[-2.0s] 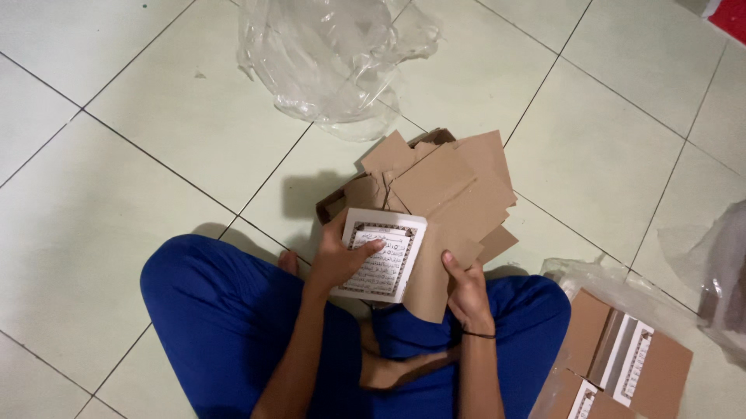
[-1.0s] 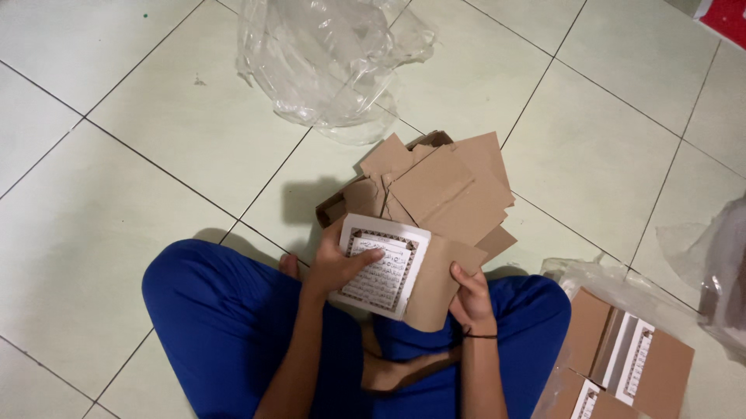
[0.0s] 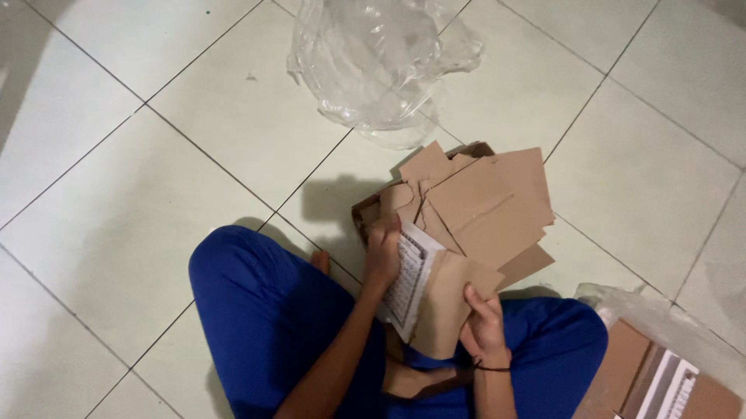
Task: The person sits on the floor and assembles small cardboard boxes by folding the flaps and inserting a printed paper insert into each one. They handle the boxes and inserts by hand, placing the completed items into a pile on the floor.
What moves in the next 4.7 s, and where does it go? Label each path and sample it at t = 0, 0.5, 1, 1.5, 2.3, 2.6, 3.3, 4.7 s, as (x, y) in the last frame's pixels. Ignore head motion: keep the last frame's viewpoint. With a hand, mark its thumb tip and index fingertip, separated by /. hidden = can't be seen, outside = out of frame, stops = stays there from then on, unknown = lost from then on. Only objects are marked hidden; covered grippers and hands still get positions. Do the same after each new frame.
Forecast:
white printed booklet: (408, 276) (401, 281) (404, 285) (385, 254) (389, 261) (390, 262) (415, 278) (399, 279)
brown paper wrapper: (452, 303) (426, 310) (445, 311) (438, 250) (446, 257) (444, 258) (467, 315) (429, 331)
left hand: (394, 222)/(393, 239) (404, 228)/(411, 232) (392, 229)/(398, 222) (341, 222)/(368, 237) (353, 219)/(379, 239) (356, 218)/(380, 238) (390, 221)/(390, 252) (397, 242)/(403, 233)
right hand: (470, 294)/(469, 271) (453, 307)/(450, 281) (476, 305)/(471, 283) (451, 304)/(452, 277) (441, 294)/(461, 275) (441, 296)/(456, 274) (477, 326)/(481, 294) (452, 334)/(442, 299)

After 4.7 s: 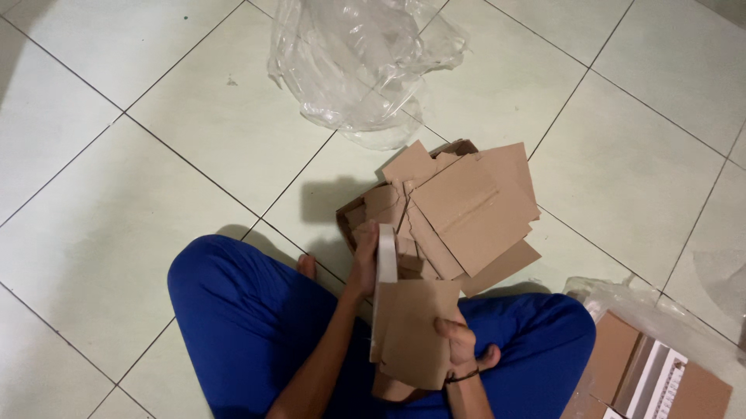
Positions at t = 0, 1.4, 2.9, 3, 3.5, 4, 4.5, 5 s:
white printed booklet: (385, 279) (364, 280) (404, 228) (413, 236) (429, 252) (415, 257) stops
brown paper wrapper: (417, 331) (375, 261) (428, 241) (437, 244) (472, 246) (481, 258) (481, 260) (475, 256)
left hand: (381, 243)/(387, 233) (323, 297)/(327, 269) (395, 249)/(385, 243) (408, 256)/(394, 238) (422, 265)/(408, 252) (411, 253)/(390, 229) stops
right hand: (439, 333)/(429, 298) (462, 295)/(429, 348) (403, 281)/(441, 249) (408, 279)/(449, 248) (454, 271)/(459, 266) (474, 266)/(468, 291) (480, 261)/(470, 276) (481, 261)/(473, 266)

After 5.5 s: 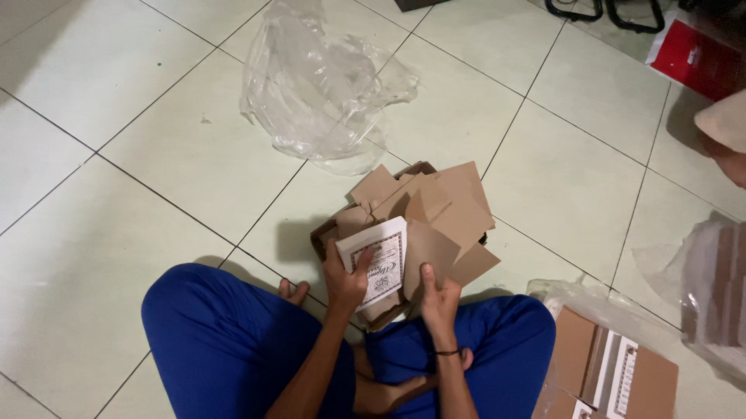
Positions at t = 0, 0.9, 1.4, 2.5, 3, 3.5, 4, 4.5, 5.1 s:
white printed booklet: (375, 263) (369, 257) (367, 257) (361, 254) (358, 251) (336, 244) (371, 252) (470, 320) outside
brown paper wrapper: (429, 254) (432, 241) (428, 243) (430, 238) (443, 233) (459, 235) stops
left hand: (372, 256)/(356, 252) (364, 251)/(348, 251) (362, 252)/(348, 251) (353, 247)/(338, 247) (346, 244)/(331, 245) (317, 239)/(301, 242) (352, 252)/(338, 252) (432, 316)/(421, 288) outside
right hand: (430, 273)/(423, 287) (423, 271)/(423, 280) (423, 277)/(415, 297) (417, 277)/(412, 293) (435, 269)/(435, 268) (443, 267)/(399, 299) (379, 295)/(375, 284) (496, 373)/(494, 349) outside

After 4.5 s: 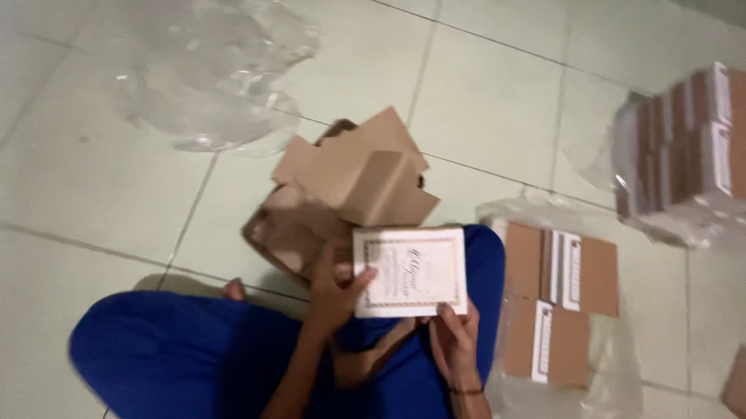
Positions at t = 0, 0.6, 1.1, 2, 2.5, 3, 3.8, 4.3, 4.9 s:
white printed booklet: (409, 272) outside outside hidden hidden hidden hidden hidden hidden
white printed booklet: (567, 271) (567, 271) (567, 271) (563, 263) (371, 240) (303, 226) (313, 244) (304, 248) (303, 249)
brown paper wrapper: (598, 277) (598, 277) (598, 277) (592, 272) (407, 226) (324, 224) (366, 241) (362, 244) (363, 247)
left hand: (374, 279)/(358, 254) (564, 403)/(563, 372) (556, 387)/(561, 364) (510, 289)/(511, 278) (374, 236)/(361, 225) (296, 242)/(288, 244) (311, 239)/(282, 217) (312, 245)/(272, 218) (314, 244)/(262, 221)
right hand: (442, 314)/(439, 291) outside outside (582, 297)/(592, 319) (421, 268)/(444, 251) (318, 254)/(331, 225) (368, 214)/(361, 224) (362, 216)/(357, 228) (361, 218)/(356, 227)

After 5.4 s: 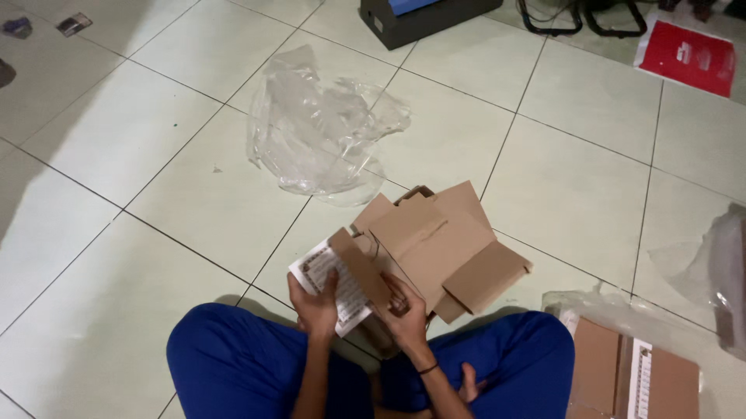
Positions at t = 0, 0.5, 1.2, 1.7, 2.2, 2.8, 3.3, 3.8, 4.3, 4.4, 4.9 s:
white printed booklet: (332, 286) (353, 283) (358, 285) (363, 290) (364, 290) (349, 286) (401, 315) (370, 299) (370, 278) (373, 281) (382, 294)
brown paper wrapper: (361, 270) (398, 261) (413, 259) (418, 267) (422, 263) (421, 264) (393, 277) (397, 295) (391, 281) (396, 282) (419, 301)
left hand: (334, 275)/(318, 279) (362, 268)/(318, 264) (369, 274)/(321, 263) (368, 281)/(322, 266) (366, 285)/(328, 271) (346, 288)/(322, 277) (386, 317)/(393, 306) (356, 285)/(359, 279) (369, 290)/(362, 279) stops
right hand: (375, 312)/(385, 280) (402, 289)/(401, 315) (407, 282)/(414, 276) (413, 285)/(434, 275) (415, 285)/(420, 275) (429, 283)/(423, 274) (433, 282)/(395, 304) (414, 320)/(407, 291) (379, 313)/(397, 278) (388, 312)/(399, 278) (427, 283)/(438, 314)

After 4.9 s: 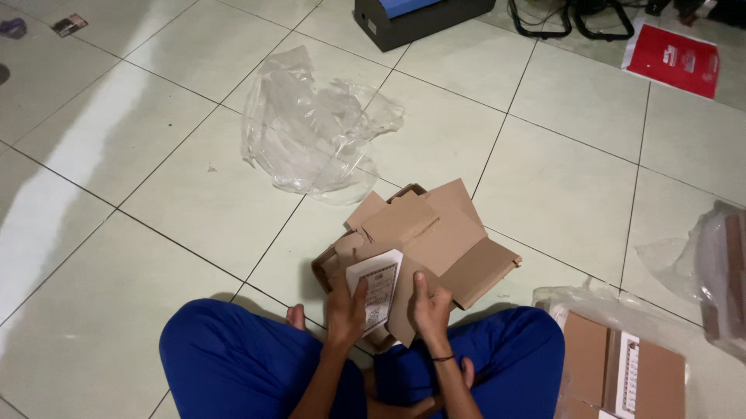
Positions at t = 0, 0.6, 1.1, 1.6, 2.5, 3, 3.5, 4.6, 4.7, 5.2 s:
white printed booklet: (374, 291) (370, 292) (366, 291) (349, 283) (342, 281) (339, 281) stops
brown paper wrapper: (411, 298) (409, 296) (411, 294) (400, 269) (406, 271) (406, 261) (410, 262) (410, 252) stops
left hand: (364, 287)/(357, 273) (357, 289)/(354, 276) (351, 287)/(350, 280) (329, 278)/(314, 273) (315, 280)/(318, 275) (313, 281)/(316, 279) (309, 281)/(314, 277) (302, 285)/(304, 278) stops
right hand: (419, 280)/(430, 311) (423, 278)/(430, 303) (426, 277)/(426, 297) (410, 283)/(408, 304) (408, 279)/(400, 286) (405, 282)/(399, 305) (408, 276)/(399, 282) (401, 278)/(398, 290) (400, 276)/(397, 288) (396, 275)/(393, 288)

